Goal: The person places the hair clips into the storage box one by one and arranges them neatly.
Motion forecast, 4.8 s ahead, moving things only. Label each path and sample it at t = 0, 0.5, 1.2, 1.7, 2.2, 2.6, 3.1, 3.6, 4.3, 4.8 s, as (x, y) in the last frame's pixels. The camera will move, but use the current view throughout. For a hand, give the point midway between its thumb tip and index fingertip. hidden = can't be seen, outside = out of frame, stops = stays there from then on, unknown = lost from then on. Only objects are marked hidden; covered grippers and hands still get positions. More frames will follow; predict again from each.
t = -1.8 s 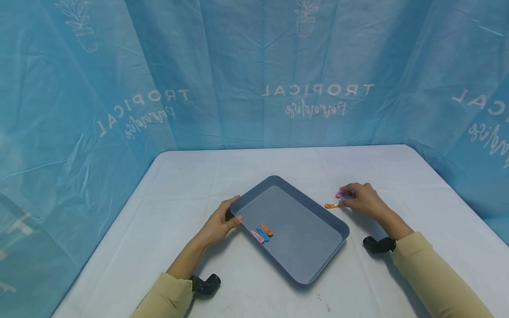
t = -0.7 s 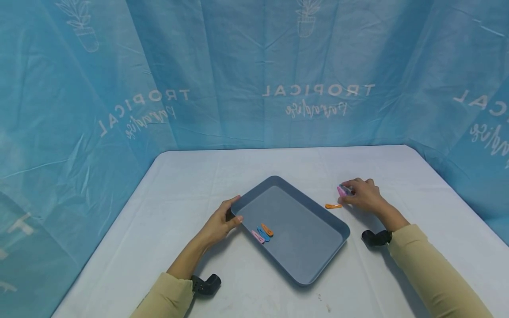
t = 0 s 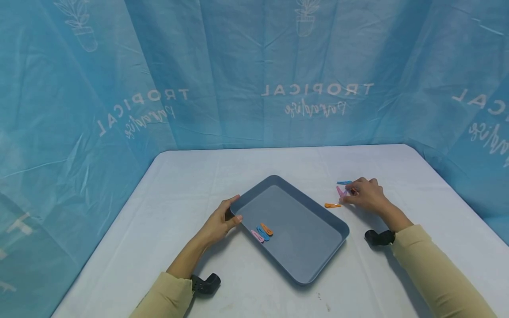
purple hair clip: (345, 193) (346, 192) (343, 190) (333, 185) (317, 184) (302, 188) (287, 194) (279, 203) (271, 215) (268, 222)
right hand: (337, 193) (337, 194) (337, 189) (327, 185) (310, 184) (294, 188) (280, 194) (270, 203) (263, 215) (262, 221)

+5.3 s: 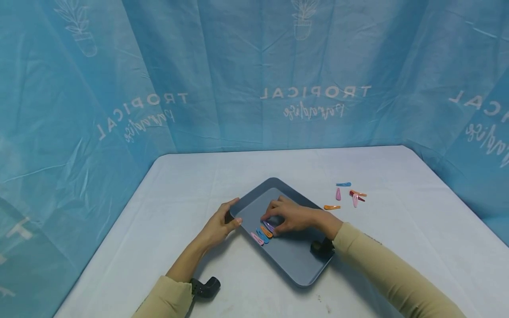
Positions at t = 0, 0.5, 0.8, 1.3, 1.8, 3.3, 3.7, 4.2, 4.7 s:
right hand: (261, 226) (261, 228) (262, 226) (266, 210) (277, 196) (323, 182) (328, 185) (330, 191) (331, 193)

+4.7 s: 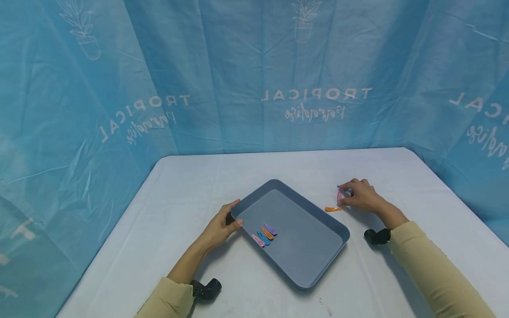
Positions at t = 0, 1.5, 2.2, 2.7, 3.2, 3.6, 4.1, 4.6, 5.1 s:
bright pink hair clip: (340, 196) (339, 195) (335, 189) (326, 185) (308, 187) (293, 194) (283, 205) (278, 213) (276, 219)
right hand: (332, 195) (332, 195) (328, 189) (319, 185) (301, 188) (287, 194) (276, 205) (270, 212) (268, 218)

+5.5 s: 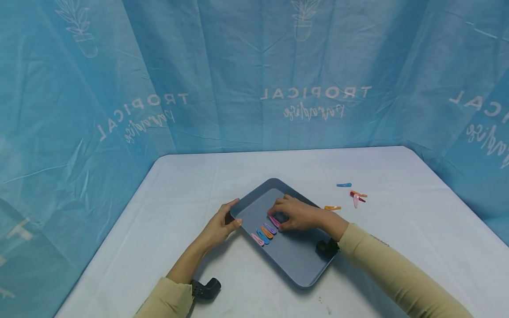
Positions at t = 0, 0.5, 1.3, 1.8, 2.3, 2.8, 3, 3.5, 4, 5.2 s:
right hand: (267, 221) (266, 223) (266, 224) (267, 222) (274, 207) (286, 197) (294, 193) (312, 194) (321, 202) (329, 211)

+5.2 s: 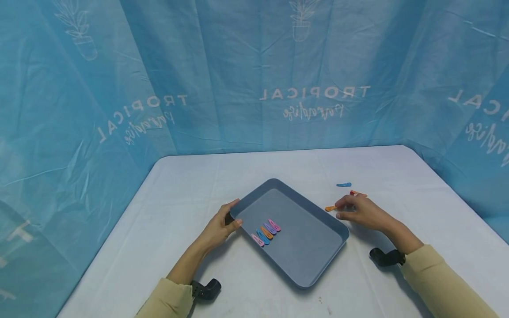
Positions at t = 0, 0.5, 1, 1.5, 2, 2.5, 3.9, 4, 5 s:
orange hair clip: (332, 208) (333, 208) (332, 207) (332, 207) (332, 207) (331, 200) (295, 198) (292, 199) (278, 213)
right hand: (329, 211) (327, 207) (326, 205) (326, 206) (325, 207) (324, 199) (288, 198) (284, 199) (270, 213)

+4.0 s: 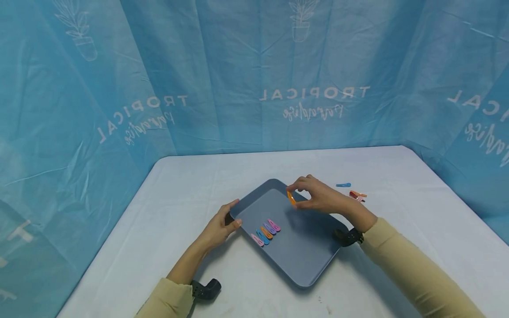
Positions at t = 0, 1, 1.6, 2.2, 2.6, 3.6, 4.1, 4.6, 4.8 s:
orange hair clip: (292, 199) (278, 213) (278, 219) stops
right hand: (284, 199) (270, 213) (270, 220) (270, 222) (270, 221) (291, 196) (312, 192) (333, 195) (339, 197)

